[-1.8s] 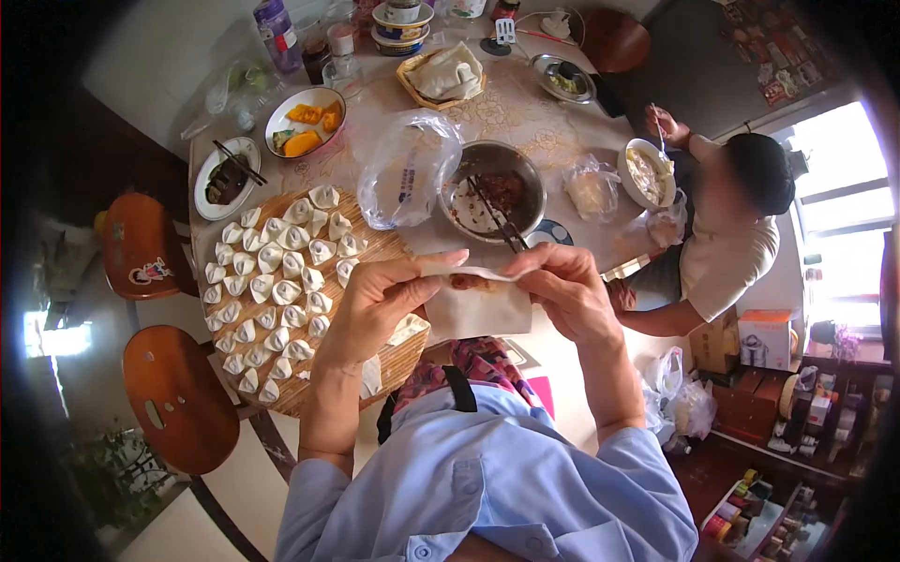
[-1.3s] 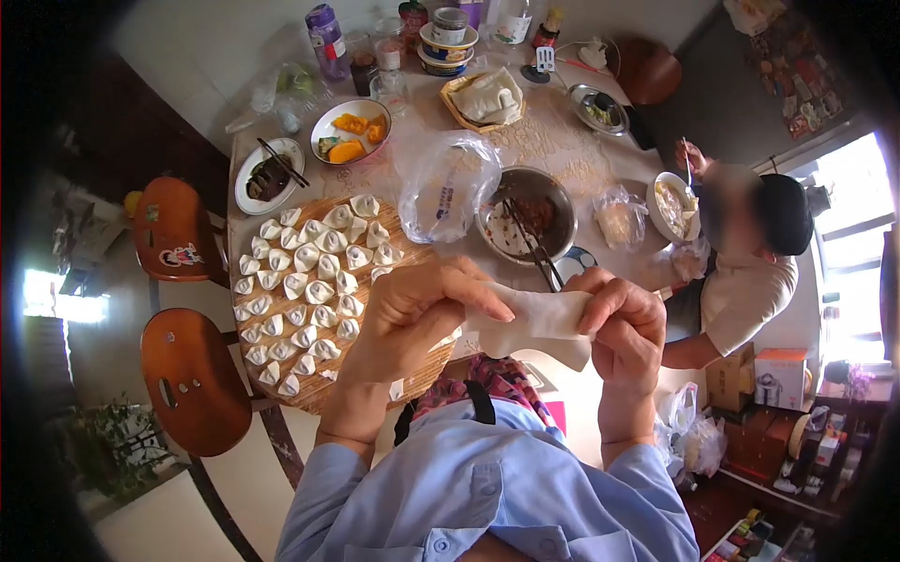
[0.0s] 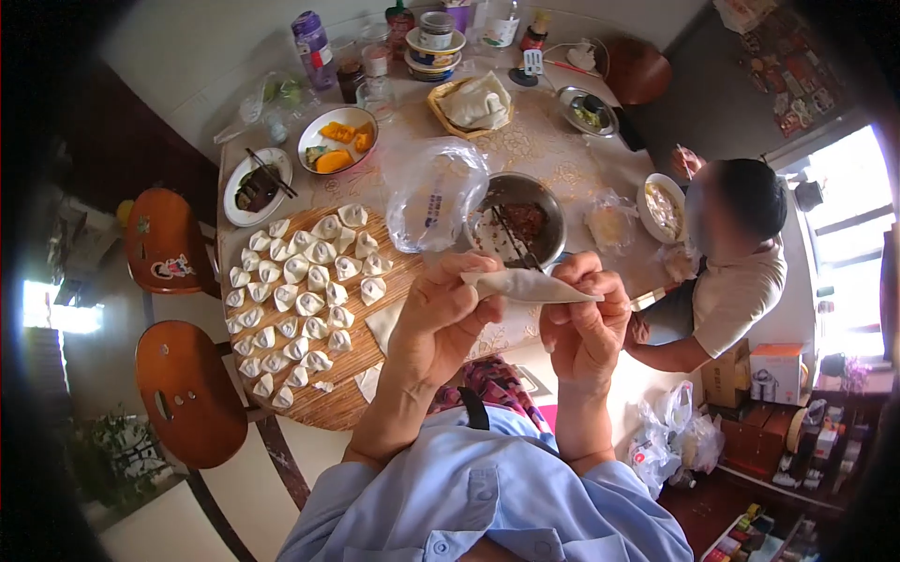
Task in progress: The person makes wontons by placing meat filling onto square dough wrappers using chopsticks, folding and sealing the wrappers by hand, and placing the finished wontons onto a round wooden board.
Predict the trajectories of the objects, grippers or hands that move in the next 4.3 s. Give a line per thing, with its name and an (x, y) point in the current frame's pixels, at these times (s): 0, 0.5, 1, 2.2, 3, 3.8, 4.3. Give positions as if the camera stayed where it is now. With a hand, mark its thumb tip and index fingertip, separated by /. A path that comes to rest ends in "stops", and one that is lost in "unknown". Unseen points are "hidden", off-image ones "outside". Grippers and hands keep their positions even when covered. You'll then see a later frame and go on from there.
white dough wonton wrapper: (529, 287) (519, 298) (528, 301) (495, 284) (543, 296) (491, 316) (426, 327)
left hand: (457, 292)/(478, 257) (471, 285)/(487, 275) (514, 299)/(516, 287) (483, 279)/(489, 277) (529, 294)/(530, 291) (487, 307)/(492, 308) (410, 314)/(418, 321)
right hand: (588, 303)/(584, 291) (575, 290)/(563, 283) (528, 305)/(538, 272) (590, 309)/(583, 279) (562, 295)/(571, 266) (491, 319)/(497, 288) (431, 341)/(437, 311)

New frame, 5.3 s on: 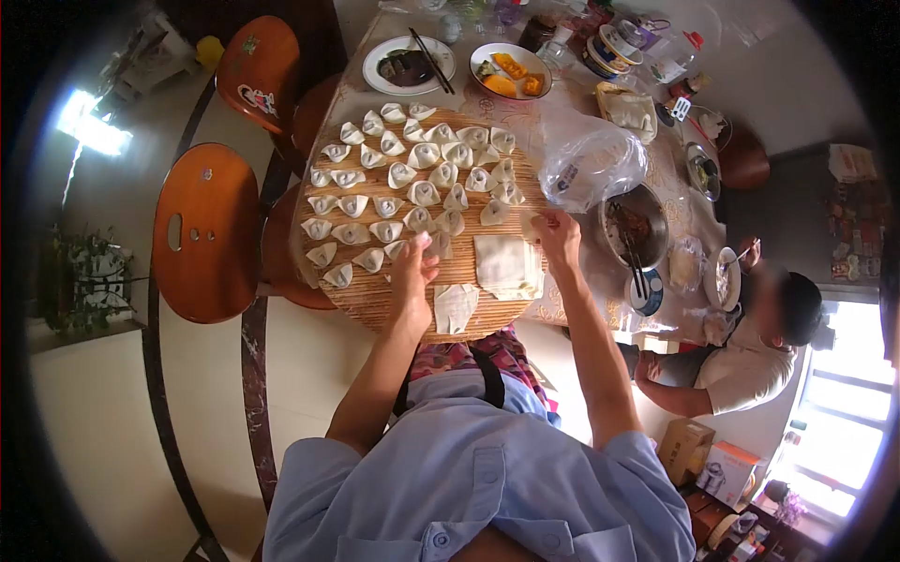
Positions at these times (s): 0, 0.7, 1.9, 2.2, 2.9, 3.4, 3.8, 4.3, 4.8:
white dough wonton wrapper: (502, 263) (504, 255) (526, 253) (542, 249) (578, 249) (577, 250) (595, 241) (624, 235) (624, 233)
pair of dark chopsticks: (630, 253) (630, 253) (630, 253) (655, 256) (667, 239) (667, 241) (670, 252) (675, 293) (691, 284)
left hand: (424, 237)/(426, 238) (393, 254)/(401, 252) (529, 235)/(535, 230) (553, 232)/(557, 229) (591, 223)/(594, 227) (594, 223)/(595, 228) (613, 217)/(614, 221) (632, 207)/(644, 212) (633, 200)/(648, 210)
right hand: (537, 219)/(541, 212) (495, 278)/(495, 274) (647, 287)/(665, 293) (673, 260)/(667, 264) (676, 221)/(669, 228) (679, 222)/(667, 227) (693, 251)/(680, 247) (678, 302)/(689, 294) (721, 291)/(711, 291)

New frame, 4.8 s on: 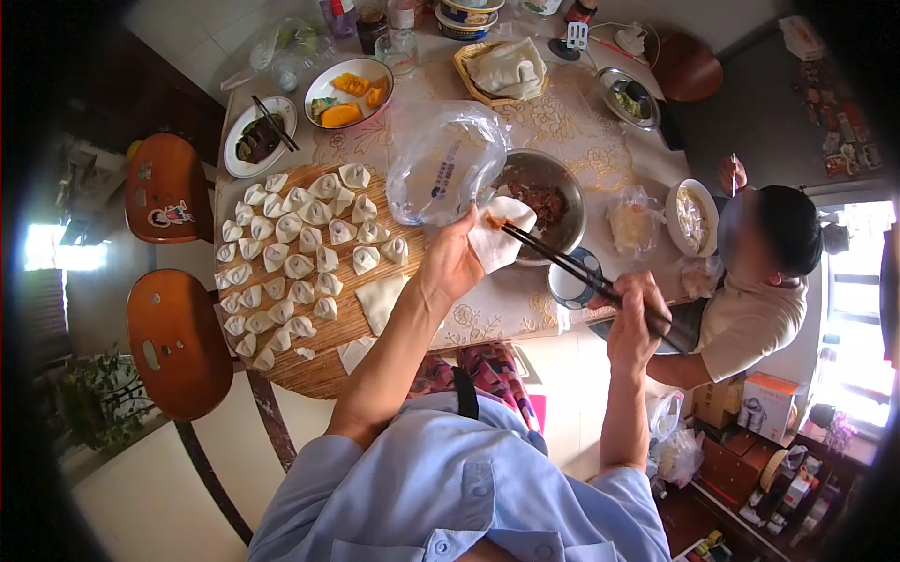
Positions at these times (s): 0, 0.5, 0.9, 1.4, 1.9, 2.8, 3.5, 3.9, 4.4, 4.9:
white dough wonton wrapper: (501, 233) (451, 242) (448, 251) (465, 245) (481, 237) (469, 245) (495, 233) (487, 241) (487, 253) (471, 256)
pair of dark chopsticks: (593, 281) (611, 240) (577, 218) (578, 214) (598, 237) (575, 229) (590, 266) (591, 266) (578, 263) (581, 255)
left hand: (476, 201)/(507, 201) (424, 215)/(458, 216) (425, 226)/(455, 223) (444, 220)/(470, 220) (464, 211)/(489, 211) (451, 220)/(474, 220) (475, 204)/(503, 205) (460, 207)/(497, 212) (462, 215)/(501, 224) (448, 220)/(485, 227)
right hand: (631, 291)/(617, 292) (619, 226)/(608, 228) (577, 197)/(569, 205) (592, 205)/(579, 207) (602, 224)/(592, 228) (575, 213)/(564, 217) (630, 266)/(612, 269) (646, 271)/(627, 273) (625, 252)/(606, 257) (636, 245)/(619, 248)

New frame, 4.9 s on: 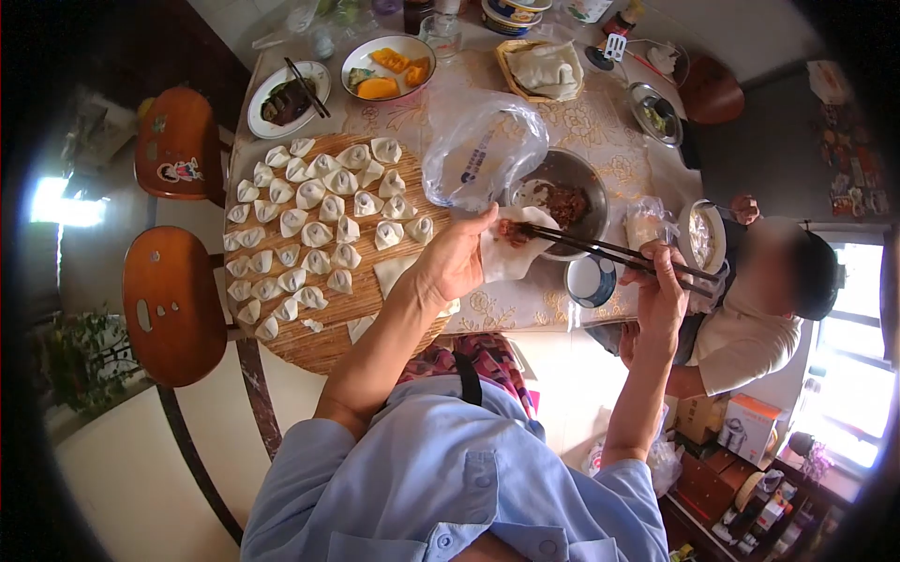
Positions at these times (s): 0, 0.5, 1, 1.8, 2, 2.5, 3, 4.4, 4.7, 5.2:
white dough wonton wrapper: (515, 242) (509, 241) (467, 239) (473, 279) (460, 295) (411, 381) (367, 391) (411, 389) (430, 364) (467, 321)
pair of dark chopsticks: (616, 254) (616, 252) (597, 259) (551, 225) stops
left hand: (497, 203)/(531, 215) (491, 203)/(525, 214) (445, 208)/(475, 213) (442, 267)/(469, 251) (428, 293)/(452, 278) (342, 362)/(368, 371) (335, 410)/(315, 397) (376, 356)/(393, 342) (413, 362)/(421, 343) (455, 330)/(464, 309)
right hand: (667, 251)/(650, 252) (663, 248)/(647, 250) (584, 240)/(582, 232) (510, 267)/(500, 272) (503, 280)/(490, 281) (491, 379)/(462, 388) (422, 459)/(455, 409) (450, 380)/(444, 349) (438, 363)/(457, 326) (457, 336)/(491, 282)

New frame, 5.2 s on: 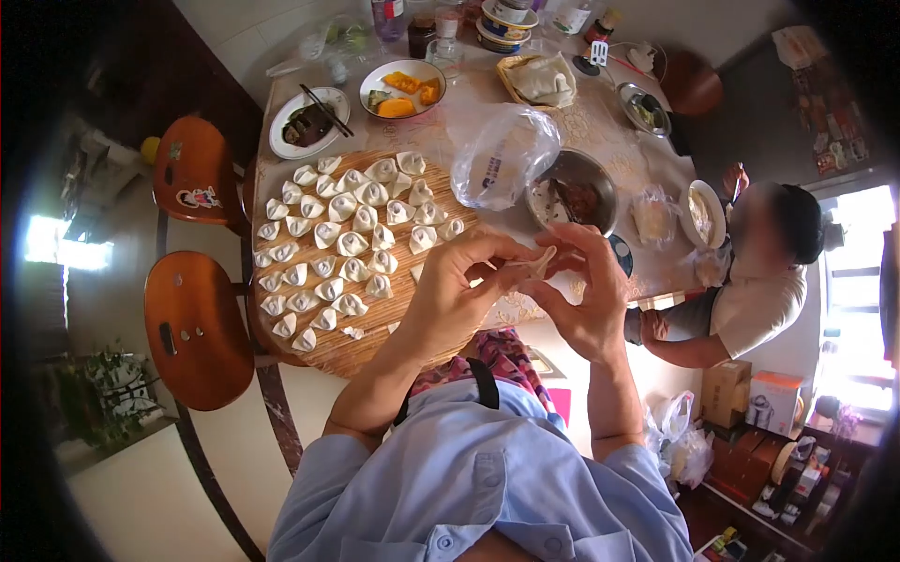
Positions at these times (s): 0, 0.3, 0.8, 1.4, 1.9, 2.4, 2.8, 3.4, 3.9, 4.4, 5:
white dough wonton wrapper: (534, 267) (550, 247) (538, 254) (575, 268) (580, 280) (561, 283) (533, 268) (488, 268) (494, 292) (396, 306) (381, 312)
left hand: (525, 277)/(530, 259) (539, 251)/(544, 239) (536, 244)/(541, 244) (581, 259)/(581, 256) (590, 266)/(591, 264) (570, 267)/(573, 270) (529, 264)/(532, 268) (459, 262)/(461, 266) (459, 293)/(459, 298) (352, 324)/(363, 316) (305, 347)/(313, 340)
right hand: (527, 283)/(553, 229) (604, 255)/(610, 222) (622, 276)/(615, 254) (638, 264)/(640, 248) (599, 275)/(604, 260) (572, 280)/(585, 257) (532, 271)/(541, 243) (484, 304)/(478, 280) (479, 323)/(472, 306) (392, 314)/(388, 305) (399, 315)/(398, 305)

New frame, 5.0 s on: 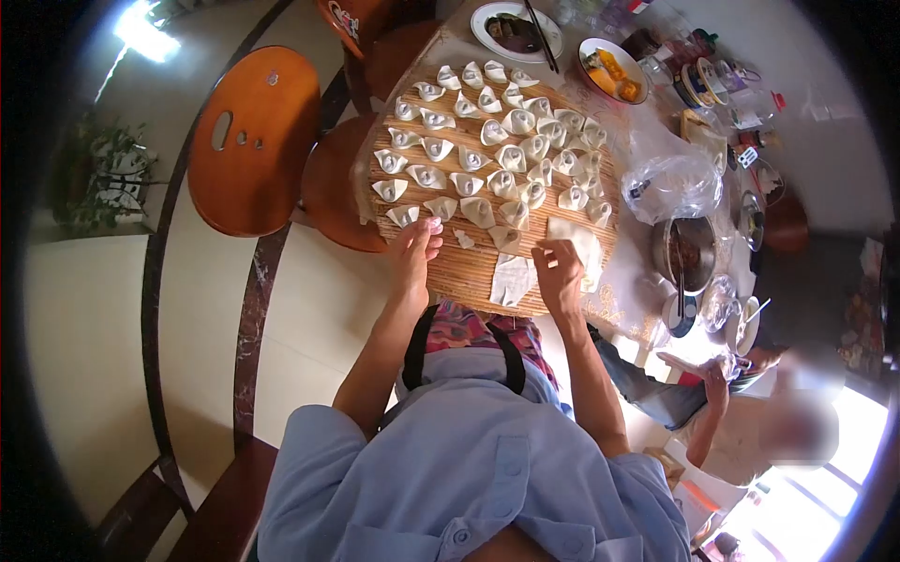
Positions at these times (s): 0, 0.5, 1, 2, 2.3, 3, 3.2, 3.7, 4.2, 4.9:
white dough wonton wrapper: (578, 247) (572, 248) (573, 248) (588, 246) (599, 244) (641, 264) (645, 262) (648, 261) (663, 256) (688, 264)
pair of dark chopsticks: (679, 271) (679, 271) (679, 271) (679, 271) (679, 271) (723, 282) (721, 285) (712, 272) (711, 288) (693, 318)
left hand: (426, 224)/(435, 222) (473, 231)/(479, 232) (521, 244)/(527, 249) (596, 224)/(604, 235) (614, 227)/(615, 227) (664, 251)/(661, 248) (667, 248)/(664, 244) (673, 248)/(670, 246) (689, 246)/(689, 243) (702, 236)/(713, 247)
right hand: (537, 251)/(543, 242) (568, 273)/(571, 270) (559, 260)/(562, 258) (617, 268)/(622, 259) (695, 313)/(708, 317) (736, 263)/(727, 265) (735, 268)/(728, 270) (728, 256)/(718, 259) (733, 283)/(722, 277) (698, 332)/(712, 322)

